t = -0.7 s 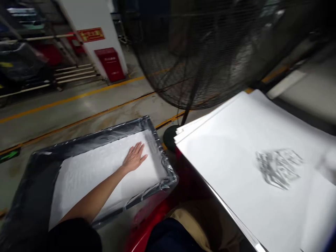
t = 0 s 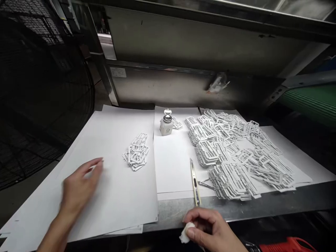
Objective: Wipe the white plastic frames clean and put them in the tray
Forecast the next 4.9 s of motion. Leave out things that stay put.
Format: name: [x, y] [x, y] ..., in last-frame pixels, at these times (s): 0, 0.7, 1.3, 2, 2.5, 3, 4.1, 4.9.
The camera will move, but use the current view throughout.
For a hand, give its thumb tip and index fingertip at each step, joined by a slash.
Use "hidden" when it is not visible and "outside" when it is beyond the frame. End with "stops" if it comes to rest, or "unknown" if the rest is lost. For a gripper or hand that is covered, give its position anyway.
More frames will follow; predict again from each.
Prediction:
white plastic frame: [140, 142] [137, 132] [144, 170] [158, 183] [163, 180] [166, 179] [173, 190] [172, 192]
small white wiping cloth: [186, 232] [168, 114] [171, 128] [172, 167] [175, 186] [179, 182] [178, 201] [188, 179]
right hand: [184, 231]/[183, 227] [171, 113]/[170, 115] [171, 127]/[170, 127] [172, 168]/[171, 167] [176, 189]/[173, 185] [178, 185]/[175, 182] [178, 197]/[172, 187] [187, 178]/[186, 178]

